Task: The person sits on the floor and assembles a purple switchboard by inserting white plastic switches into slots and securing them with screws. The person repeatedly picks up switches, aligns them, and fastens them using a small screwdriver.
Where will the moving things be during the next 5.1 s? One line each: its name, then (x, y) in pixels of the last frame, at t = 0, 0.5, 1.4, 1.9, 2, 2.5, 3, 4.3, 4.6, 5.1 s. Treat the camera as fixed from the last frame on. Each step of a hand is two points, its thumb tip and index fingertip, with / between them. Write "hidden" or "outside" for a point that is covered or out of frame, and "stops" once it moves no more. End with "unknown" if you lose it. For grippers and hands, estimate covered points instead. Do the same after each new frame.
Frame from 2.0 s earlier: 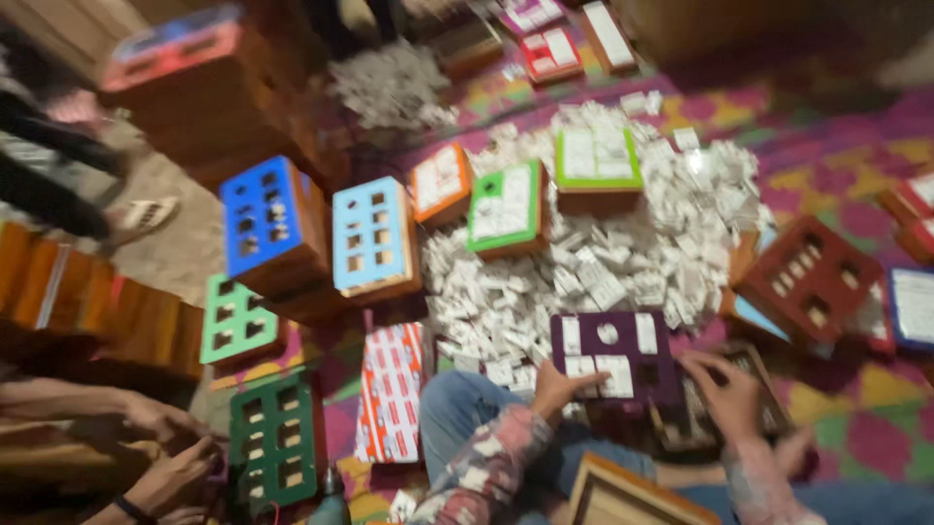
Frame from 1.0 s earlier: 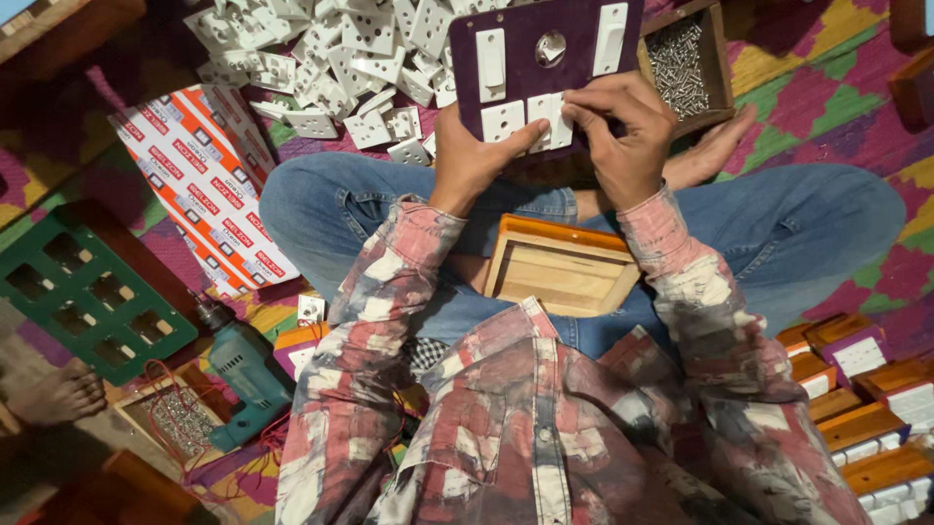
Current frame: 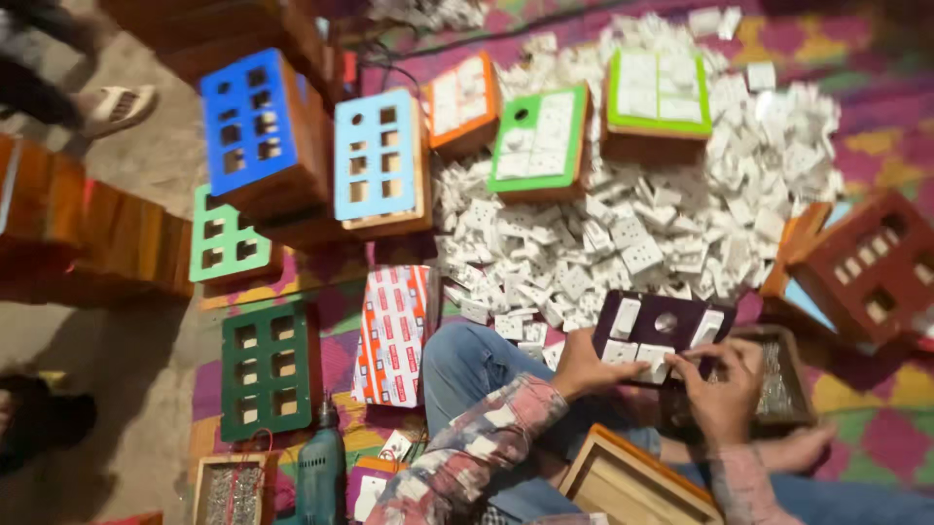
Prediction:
purple switchboard panel with white switches: (661, 338) (665, 332) (673, 346) (666, 355) (662, 355) (613, 297) (597, 295) (606, 303) (614, 316) (638, 342)
left hand: (647, 368)/(634, 341) (645, 365)/(639, 333) (668, 409)/(668, 347) (656, 420)/(668, 359) (649, 417)/(668, 359) (615, 325)/(607, 296) (575, 294)/(589, 272) (582, 295)/(601, 282) (583, 310)/(598, 299) (609, 336)/(628, 324)
right hand: (676, 354)/(694, 350) (672, 354)/(677, 337) (679, 351)/(683, 342) (693, 337)/(685, 344) (696, 334)/(683, 342) (686, 344)/(684, 336) (675, 371)/(668, 360) (679, 359)/(682, 352) (681, 345)/(693, 339) (659, 361)/(663, 352)

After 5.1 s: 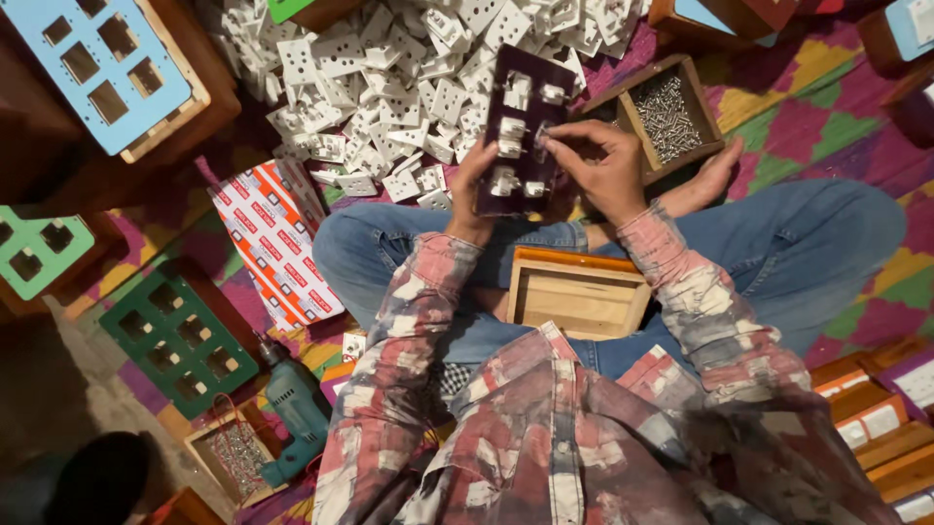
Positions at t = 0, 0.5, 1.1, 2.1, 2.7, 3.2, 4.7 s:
left hand: (492, 140)/(511, 116) (513, 127)/(526, 123) (509, 130)/(520, 116) (518, 137)/(522, 131) (526, 141)/(529, 127) (525, 145)/(527, 128) (518, 142)/(526, 132)
right hand: (552, 145)/(553, 133) (544, 137)/(545, 123) (541, 131)/(542, 117) (544, 132)/(545, 119) (545, 123)/(546, 122) (542, 116)/(547, 121) (546, 132)/(551, 123)

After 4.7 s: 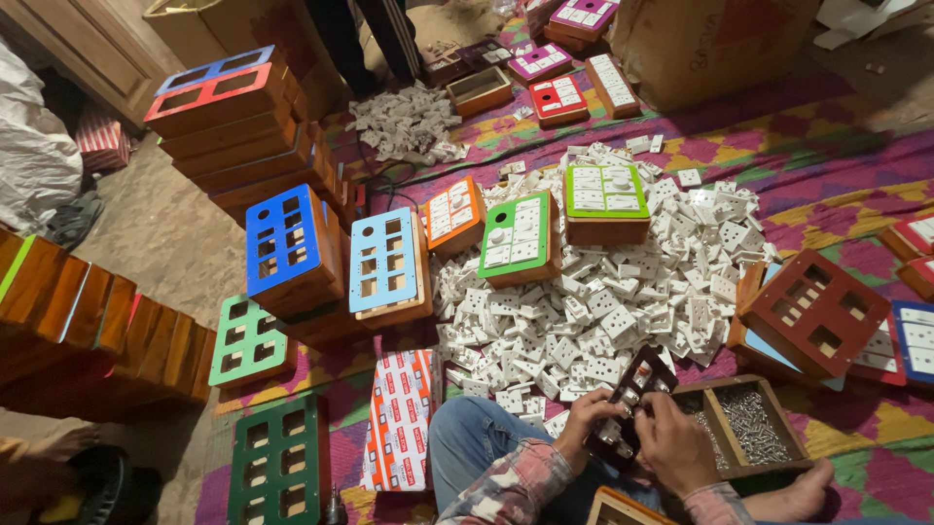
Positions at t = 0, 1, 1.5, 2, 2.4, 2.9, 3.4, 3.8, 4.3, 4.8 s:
left hand: (617, 406)/(625, 401) (614, 397)/(618, 398) (614, 397)/(621, 399) (609, 403)/(612, 385) (616, 395)/(621, 392) (618, 404)/(622, 401) (625, 409)/(627, 401) (629, 410)/(629, 402) (650, 436)/(636, 404) (626, 405)/(625, 395)
right hand: (642, 410)/(647, 406) (639, 408)/(643, 396) (640, 406)/(646, 400) (632, 408)/(638, 395) (636, 408)/(640, 394) (640, 409)/(645, 400) (639, 410)/(648, 397) (640, 410)/(647, 410) (653, 401)/(629, 409) (634, 411)/(644, 385)

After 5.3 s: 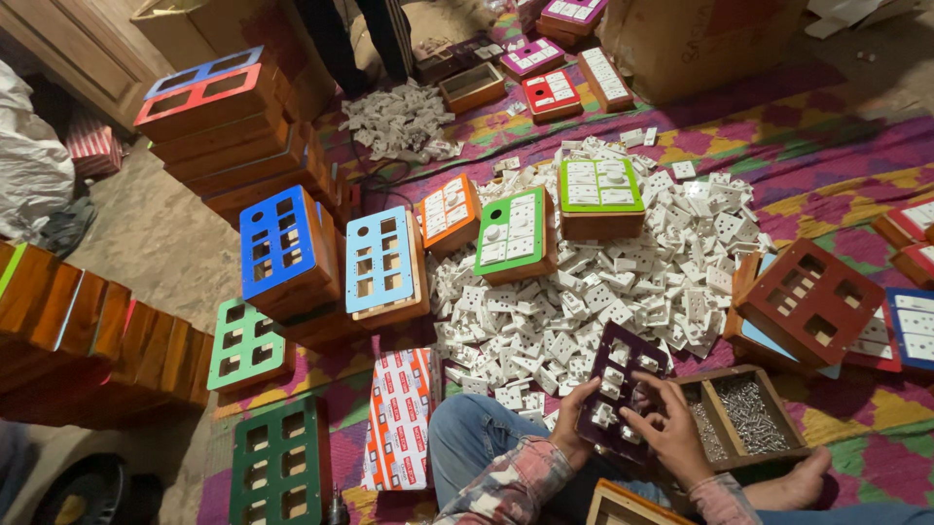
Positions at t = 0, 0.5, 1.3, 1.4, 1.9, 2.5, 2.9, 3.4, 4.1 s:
purple switchboard panel with white switches: (622, 391) (622, 391) (624, 391) (626, 392) (634, 397) (636, 397) (637, 393) (642, 396) (653, 406)
left hand: (597, 372)/(617, 380) (595, 373)/(618, 379) (598, 378)/(620, 380) (605, 380)/(621, 375) (622, 397)/(626, 393) (641, 424)/(626, 394) (641, 429)/(623, 393) (644, 440)/(623, 396) (653, 455)/(638, 403)
right hand: (622, 411)/(628, 384) (619, 408)/(626, 397) (623, 407)/(633, 388) (628, 406)/(635, 381) (640, 400)/(644, 386) (645, 405)/(636, 390) (648, 412)/(639, 393) (634, 431)/(636, 404) (637, 443)/(637, 419)

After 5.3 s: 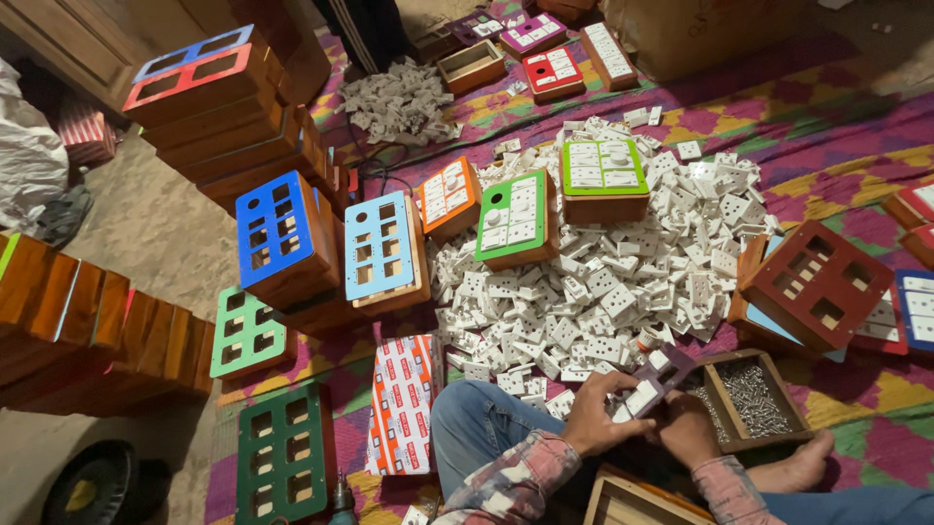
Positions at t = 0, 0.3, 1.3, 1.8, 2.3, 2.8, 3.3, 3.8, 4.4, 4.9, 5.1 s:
purple switchboard panel with white switches: (649, 385) (645, 383) (644, 380) (612, 369) (607, 368) (635, 370) (630, 397) (604, 392) (608, 398) stops
left hand: (650, 426)/(633, 385) (648, 425)/(626, 384) (651, 418)/(631, 382) (595, 373)/(596, 358) (565, 371)/(592, 366) (608, 392)/(621, 366) (603, 379)/(571, 351) (591, 377)/(583, 373) (596, 381)/(589, 377) stops
right hand: (638, 420)/(645, 393) (635, 412)/(652, 398) (636, 412)/(637, 393) (652, 393)/(655, 389) (662, 394)/(659, 387) (639, 412)/(651, 369) (684, 388)/(655, 380) (766, 407)/(771, 396) (756, 413)/(752, 409) (732, 383)/(738, 389) (716, 378)/(728, 386)

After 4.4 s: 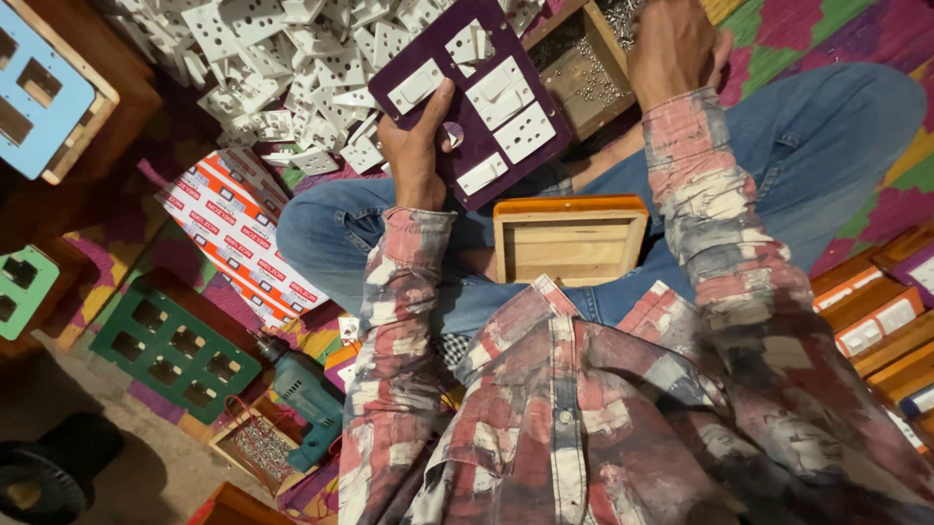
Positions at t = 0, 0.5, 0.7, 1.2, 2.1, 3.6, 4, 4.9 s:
purple switchboard panel with white switches: (470, 102) (471, 101) (471, 101) (477, 95) (488, 91) (486, 98) (473, 83) (495, 90)
left hand: (447, 89)/(437, 84) (451, 88)/(445, 87) (452, 87)/(446, 84) (461, 82)/(458, 76) (466, 64)/(459, 63) (475, 82)/(469, 84) (447, 77)/(443, 79) (519, 192)/(508, 59)
right hand: (637, 25)/(632, 21) outside/(616, 2) outside/(604, 6) (580, 0)/(590, 3) (532, 28)/(533, 26) (530, 70)/(540, 50) (546, 43)/(525, 42) (543, 39)/(550, 81)

